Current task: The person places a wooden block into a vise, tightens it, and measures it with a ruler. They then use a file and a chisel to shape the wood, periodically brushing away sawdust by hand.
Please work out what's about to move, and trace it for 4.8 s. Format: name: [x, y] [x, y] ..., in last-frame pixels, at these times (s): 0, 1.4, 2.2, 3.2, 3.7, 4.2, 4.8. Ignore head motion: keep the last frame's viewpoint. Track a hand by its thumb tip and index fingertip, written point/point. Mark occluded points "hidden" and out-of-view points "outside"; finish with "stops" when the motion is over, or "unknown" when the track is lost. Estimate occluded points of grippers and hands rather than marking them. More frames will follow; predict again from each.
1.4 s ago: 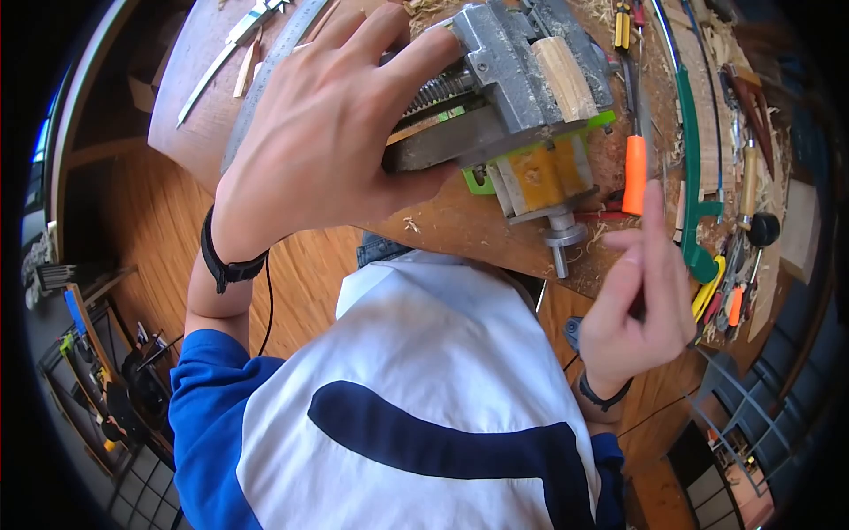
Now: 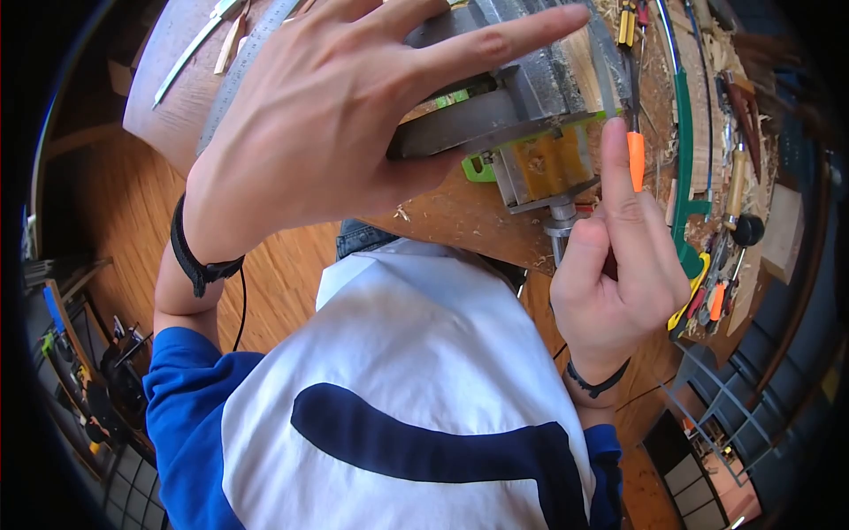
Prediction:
small red-handled needle file: [610, 113] [612, 105] [608, 133] [611, 134] [613, 119] [605, 90] [606, 97]
metal vise with green base: [520, 113] [525, 114] [538, 131] [537, 134] [548, 119] [539, 104] [530, 104]
left hand: [449, 129]/[553, 21] [440, 148]/[596, 66] [453, 117]/[606, 109] [476, 81]/[582, 60] [483, 96]/[587, 60] [474, 62]/[580, 49] [450, 74]/[560, 51]
right hand: [613, 222]/[613, 122] [605, 202]/[611, 110] [598, 225]/[604, 146] [607, 231]/[607, 147] [613, 219]/[609, 131] [615, 199]/[604, 102] [605, 203]/[604, 111]

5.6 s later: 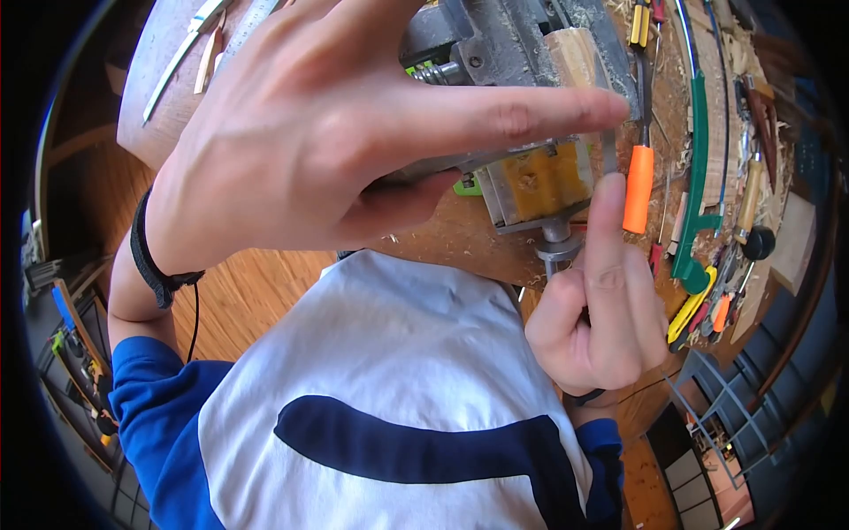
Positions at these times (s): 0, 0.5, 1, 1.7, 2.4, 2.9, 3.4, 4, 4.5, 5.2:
small red-handled needle file: [610, 159] [608, 138] [608, 184] [606, 121] [609, 126] [612, 136] [618, 184] [619, 129] [644, 155] [617, 171]
metal vise with green base: [524, 156] [525, 149] [521, 171] [524, 145] [523, 135] [519, 145] [519, 147] [518, 149] [513, 153] [525, 163]
left hand: [413, 106]/[559, 78] [450, 96]/[583, 92] [411, 122]/[581, 115] [494, 97]/[584, 55] [425, 109]/[564, 80] [430, 113]/[572, 72] unknown
right hand: [600, 269]/[607, 171] [602, 262]/[598, 161] [594, 281]/[604, 196] [602, 248]/[599, 140] [600, 253]/[604, 142] [610, 271]/[606, 159] [599, 298]/[611, 200] [611, 267]/[618, 148] [621, 272]/[645, 176] [629, 269]/[645, 204]

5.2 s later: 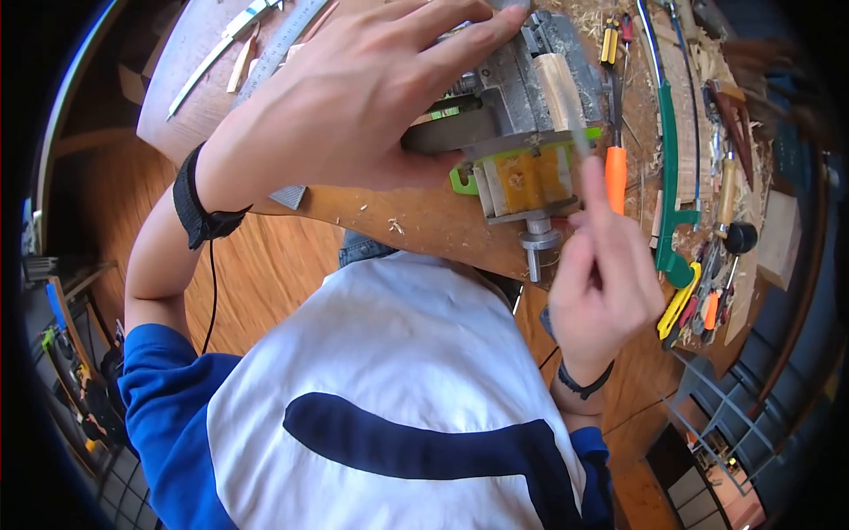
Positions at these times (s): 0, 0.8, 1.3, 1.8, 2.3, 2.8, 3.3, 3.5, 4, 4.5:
small red-handled needle file: [582, 146] [576, 167] [564, 185] [649, 216] [602, 144] [618, 46] [646, 112] [640, 124] [623, 69] [611, 56]
metal vise with green base: [511, 132] [491, 149] [479, 158] [489, 155] [474, 153] [487, 93] [498, 79] [510, 62] stops
left hand: [443, 147]/[524, 3] [423, 140]/[549, 13] [420, 142]/[549, 25] [468, 139]/[502, 7] [448, 129]/[467, 39] [469, 60]/[476, 5] [484, 50]/[473, 1] [491, 29]/outside stops
right hand: [605, 228]/[606, 165] [614, 245]/[614, 188] [604, 261]/[606, 215] [600, 205]/[652, 158] [535, 132]/[574, 82] [558, 43]/[593, 24] [636, 183]/[651, 110] [638, 209]/[651, 136] [620, 144]/[627, 80] [620, 130]/[623, 61]

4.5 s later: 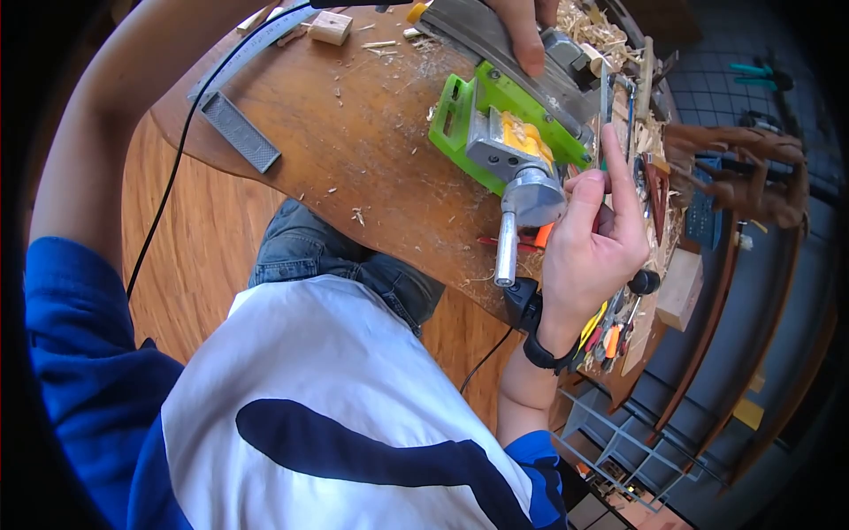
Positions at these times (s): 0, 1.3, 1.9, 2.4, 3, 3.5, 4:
small red-handled needle file: [605, 122] [601, 121] [599, 124] [592, 128] [598, 127] [589, 136] [598, 139]
left hand: [527, 74]/[501, 33] [528, 73]/[507, 35] [527, 73]/[509, 36] [527, 74]/[511, 39] [528, 76]/[515, 41] [529, 79]/[516, 42] [515, 90]/[522, 44]
right hand: [595, 172]/[612, 127] [590, 176]/[605, 128] [586, 179]/[602, 132] [580, 186]/[600, 135] [579, 185]/[601, 139] [579, 194]/[600, 149] [580, 200]/[603, 153]

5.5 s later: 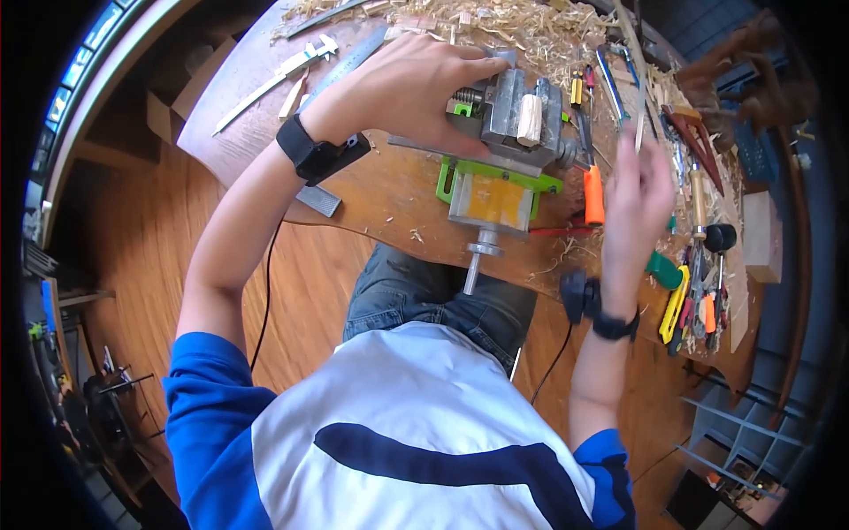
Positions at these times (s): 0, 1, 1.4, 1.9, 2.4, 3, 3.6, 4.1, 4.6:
small red-handled needle file: [639, 132] [580, 48] [626, 189] stops
large orange-handled file: [590, 166] [590, 166] [590, 166] [594, 165] [655, 201] [622, 218] [622, 210] [601, 193] [612, 194]
left hand: [471, 143]/[505, 58] [485, 142]/[520, 59] [487, 144]/[517, 60] [489, 141]/[512, 63] [491, 143]/[508, 60] [489, 149]/[501, 59] [502, 141]/[469, 60] stops
right hand: [620, 139]/[617, 130] [579, 59]/[583, 75] [632, 174]/[639, 161] [589, 181]/[609, 193] [650, 178]/[646, 181] [609, 233]/[611, 238] [625, 214]/[606, 236] [611, 205]/[597, 228] [612, 201]/[592, 224]

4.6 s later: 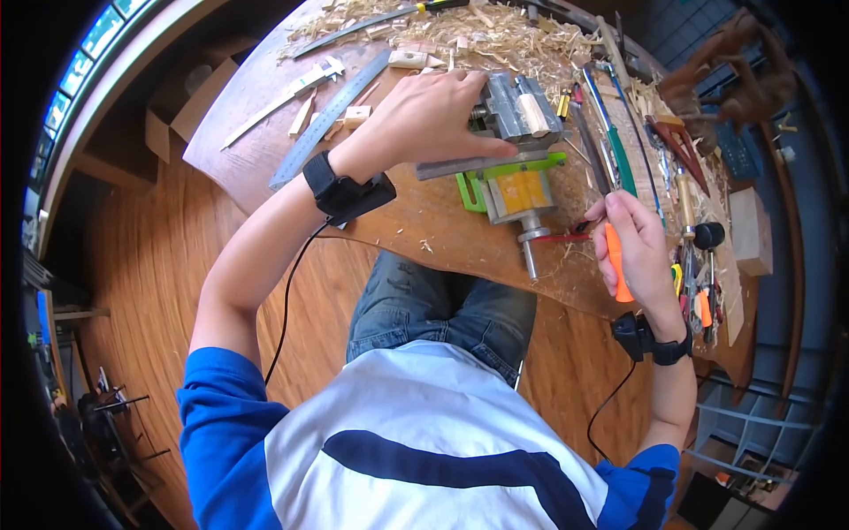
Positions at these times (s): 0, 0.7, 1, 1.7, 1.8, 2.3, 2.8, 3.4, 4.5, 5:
metal vise with green base: [507, 162] [510, 155] [513, 157] [507, 150] [508, 151] [508, 143] [504, 137] [505, 138] [507, 148] [508, 154]
large orange-handled file: [605, 193] [609, 212] [623, 210] [596, 185] [598, 185] [595, 187] [600, 201] [576, 160] stops
left hand: [507, 152]/[473, 78] [484, 168]/[474, 72] [478, 177]/[471, 86] [476, 182]/[476, 89] [473, 180]/[475, 94] [470, 171]/[486, 84] [463, 173]/[484, 89] [462, 173]/[489, 91] [479, 168]/[490, 86] [465, 174]/[488, 90]
right hand: [606, 201]/[589, 224] [613, 219]/[610, 241] [630, 212]/[624, 244] [613, 197]/[624, 241] [612, 198]/[624, 241] [608, 210]/[608, 238] [610, 238]/[609, 242] [594, 178]/[586, 214] [609, 221]/[585, 173] [611, 225]/[580, 172]

